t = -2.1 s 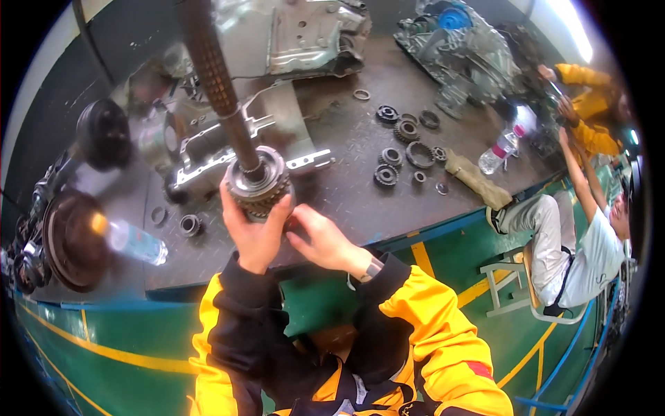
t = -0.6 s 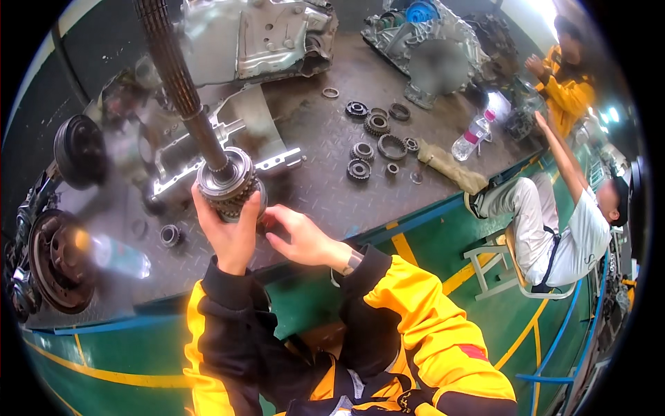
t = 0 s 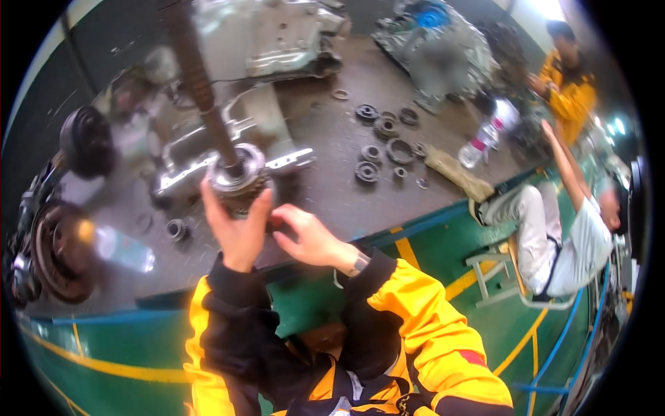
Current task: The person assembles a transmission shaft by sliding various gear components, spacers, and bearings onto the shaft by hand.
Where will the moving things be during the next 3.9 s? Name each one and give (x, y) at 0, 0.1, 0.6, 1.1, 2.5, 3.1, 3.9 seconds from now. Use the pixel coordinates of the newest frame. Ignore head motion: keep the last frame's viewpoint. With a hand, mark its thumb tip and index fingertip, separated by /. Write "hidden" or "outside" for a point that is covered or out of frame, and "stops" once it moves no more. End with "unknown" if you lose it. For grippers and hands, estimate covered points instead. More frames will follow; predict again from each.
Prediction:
long splined transmission shaft with gear stack: (224, 149) (238, 149) (237, 153) (254, 156) (231, 147) (226, 146) (235, 145)
left hand: (265, 191)/(225, 164) (273, 190)/(230, 161) (272, 193)/(231, 164) (285, 198)/(240, 163) (272, 194)/(230, 162) (269, 194)/(225, 163) (274, 194)/(234, 160)

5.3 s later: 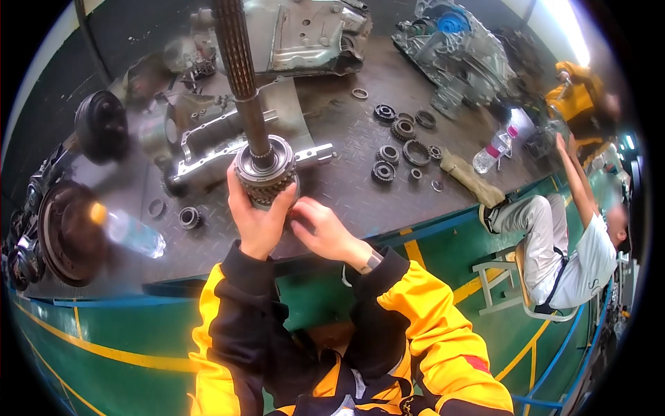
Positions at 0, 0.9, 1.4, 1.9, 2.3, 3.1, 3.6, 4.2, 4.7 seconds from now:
long splined transmission shaft with gear stack: (259, 141) (256, 139) (255, 138) (250, 145) (234, 150) (271, 132) (276, 128) (299, 121) (282, 119)
dark toothed synchronizer hub: (384, 112) (384, 112) (384, 112) (383, 111) (383, 113) (353, 143) outside hidden outside
left hand: (290, 186)/(252, 153) (291, 187)/(252, 154) (291, 187)/(253, 153) (291, 190)/(245, 155) (288, 195)/(242, 160) (297, 180)/(255, 147) (296, 179)/(265, 150) (313, 183)/(274, 145) (303, 180)/(269, 149)
right hand: (295, 226)/(289, 211) (295, 227)/(289, 211) (298, 226)/(291, 211) (381, 121)/(386, 113) (379, 123)/(386, 116) (348, 159)/(358, 137) unknown

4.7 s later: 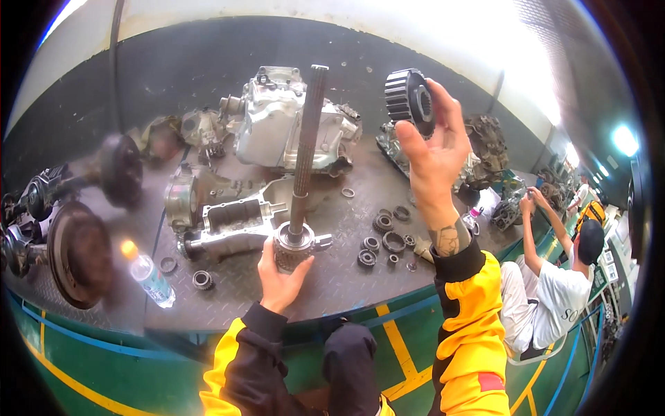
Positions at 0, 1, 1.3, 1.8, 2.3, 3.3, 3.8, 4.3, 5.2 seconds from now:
long splined transmission shaft with gear stack: (298, 213) (301, 211) (306, 211) (314, 217) (313, 215) (315, 212) (305, 211) (282, 227) (268, 228)
dark toothed synchronizer hub: (410, 102) (366, 260) (407, 154) (358, 51) (313, 181) (295, 236) (291, 235) (309, 242) (305, 239)
left hand: (310, 259)/(287, 234) (308, 255)/(287, 234) (316, 255)/(289, 228) (318, 262)/(291, 233) (316, 258)/(289, 230) (318, 262)/(289, 231) (311, 261)/(285, 233) (305, 270)/(279, 243) (297, 271)/(269, 241)
right hand: (385, 124)/(427, 80) (380, 264)/(358, 236) (425, 155)/(414, 136) (382, 56)/(358, 52) (316, 199)/(333, 164) (314, 255)/(309, 201) (322, 238)/(323, 213) (318, 270)/(317, 269) (386, 242)/(402, 233)

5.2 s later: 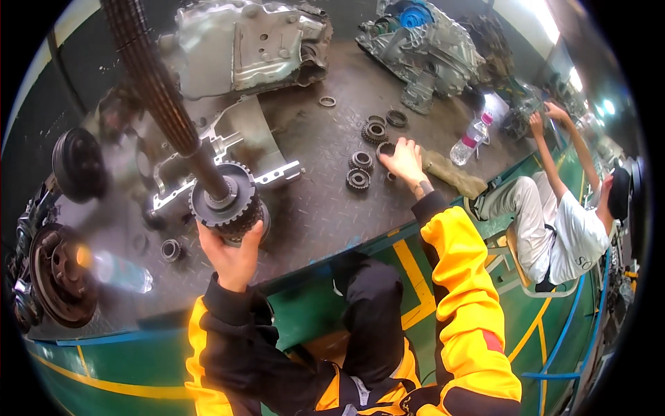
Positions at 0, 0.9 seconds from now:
long splined transmission shaft with gear stack: (209, 175) (223, 171)

